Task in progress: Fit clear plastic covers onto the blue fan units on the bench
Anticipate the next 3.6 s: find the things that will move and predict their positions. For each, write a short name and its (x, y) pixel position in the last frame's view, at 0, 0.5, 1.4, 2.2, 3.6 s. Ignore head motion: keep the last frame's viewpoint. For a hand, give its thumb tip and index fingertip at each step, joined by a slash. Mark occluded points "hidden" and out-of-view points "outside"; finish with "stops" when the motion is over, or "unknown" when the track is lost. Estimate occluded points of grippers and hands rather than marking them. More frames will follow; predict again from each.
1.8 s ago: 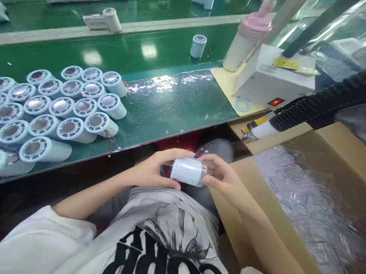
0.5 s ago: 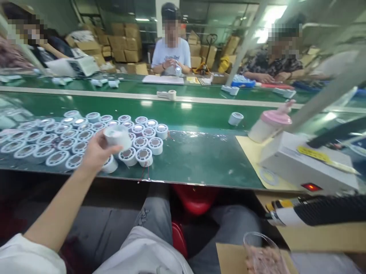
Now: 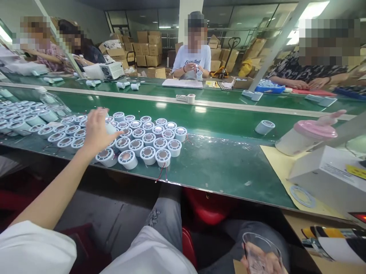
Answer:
light blue fan unit: (163, 158) (171, 163) (208, 225) (217, 229) (220, 241)
clear plastic cover: hidden (233, 251) (224, 235) (222, 233) (226, 246)
left hand: (126, 134)/(123, 123) (167, 169)/(175, 163) (213, 252)/(220, 218) (215, 245)/(226, 217) (207, 257)/(234, 226)

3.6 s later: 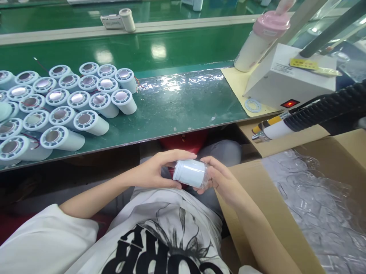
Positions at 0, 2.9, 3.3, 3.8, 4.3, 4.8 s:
light blue fan unit: (189, 173) (195, 39) stops
light blue fan unit: (124, 101) (143, 130) (171, 165) (181, 156) (188, 157) (189, 163)
clear plastic cover: (194, 174) (195, 41) stops
clear plastic cover: hidden (196, 178) (192, 145) (192, 161) (192, 158) (194, 163)
left hand: (180, 191)/(197, 157) (150, 137)/(139, 122) (179, 144)/(181, 156) (185, 170)/(188, 145) (187, 169)/(193, 145) (185, 179)/(196, 146)
right hand: (205, 165)/(200, 166) (197, 179)/(186, 164) (191, 155)/(181, 139) (192, 160)/(194, 168) (198, 166)/(197, 157) (200, 175)/(199, 155)

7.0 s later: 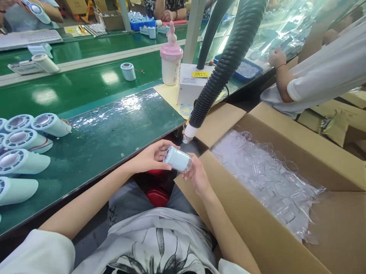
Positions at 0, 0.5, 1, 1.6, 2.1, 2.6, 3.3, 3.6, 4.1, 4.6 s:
light blue fan unit: (177, 159) (171, 153) (164, 158) (155, 163) (150, 187) (150, 184) (148, 188) (149, 191) (149, 192) (151, 193)
clear plastic cover: (182, 161) (194, 161) hidden hidden hidden hidden hidden hidden hidden hidden
clear plastic cover: hidden hidden hidden hidden (171, 168) (157, 184) (153, 188) (153, 191) (154, 192) (156, 192)
left hand: (172, 168)/(176, 148) (170, 158)/(168, 143) (163, 150)/(167, 148) (154, 155)/(158, 157) (158, 180)/(161, 178) (154, 202)/(159, 170) (145, 209)/(153, 170) (145, 214)/(153, 172) stops
right hand: (191, 155)/(184, 158) (207, 160)/(201, 157) unknown

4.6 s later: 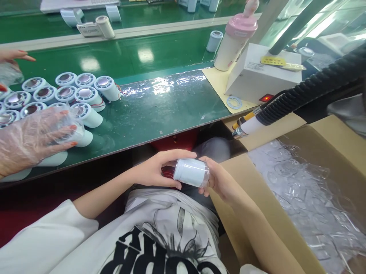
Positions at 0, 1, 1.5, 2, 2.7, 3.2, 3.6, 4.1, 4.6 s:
light blue fan unit: (190, 172) (223, 143) (216, 135) (214, 149) (211, 168) (213, 167) (225, 175) (224, 176) (227, 179)
clear plastic cover: (195, 174) (225, 147) (267, 187) hidden hidden hidden hidden hidden hidden
clear plastic cover: hidden hidden hidden hidden (276, 193) (229, 174) (231, 178) (230, 179) (233, 183)
left hand: (179, 190)/(197, 155) (229, 145)/(234, 130) (222, 135)/(220, 123) unknown
right hand: (204, 158)/(196, 167) (231, 141)/(215, 142) (291, 184)/(273, 180) (356, 246)/(334, 242) (280, 192)/(266, 185) (224, 181)/(223, 182) (246, 174)/(244, 180) (230, 196)/(236, 174) (238, 194)/(238, 173)

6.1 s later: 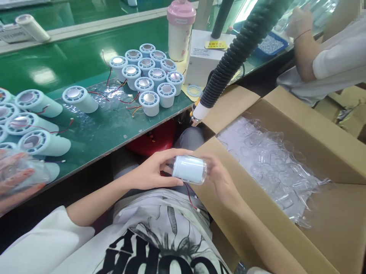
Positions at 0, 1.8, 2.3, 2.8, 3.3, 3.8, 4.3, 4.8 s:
light blue fan unit: (189, 169) (99, 39) (105, 33) (113, 23) stops
light blue fan unit: hidden hidden (136, 45) (150, 103) (168, 166) (179, 161) (183, 161) (182, 164)
clear plastic cover: (193, 170) (102, 45) (106, 37) (115, 22) stops
clear plastic cover: hidden hidden hidden (197, 143) (190, 146) (186, 162) (188, 161) (187, 164)
left hand: (184, 186)/(194, 154) (115, 31)/(111, 30) (145, 36)/(144, 40) (143, 76)/(155, 96) (181, 153)/(180, 159) (182, 181)/(189, 148) (182, 177)/(187, 143) (177, 186)/(185, 143)

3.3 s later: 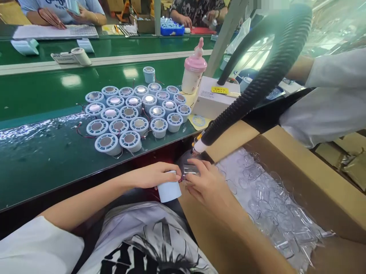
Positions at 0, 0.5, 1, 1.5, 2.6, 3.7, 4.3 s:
light blue fan unit: (169, 187) (179, 185) (182, 185) (181, 188) (188, 161) (183, 196) (181, 198)
clear plastic cover: (191, 171) (186, 187) (187, 187) (186, 190) (191, 165) (189, 199) (187, 200)
left hand: (182, 178)/(180, 183) (179, 205)/(189, 174) (180, 202)/(188, 169) (174, 209)/(187, 169) (187, 160)/(187, 149) (169, 215)/(190, 180) (169, 215)/(189, 184)
right hand: (191, 182)/(185, 182) (194, 180)/(193, 189) (191, 200)/(191, 183) (191, 200)/(190, 180) (195, 171)/(196, 161) (199, 197)/(194, 186) (197, 179)/(185, 199)

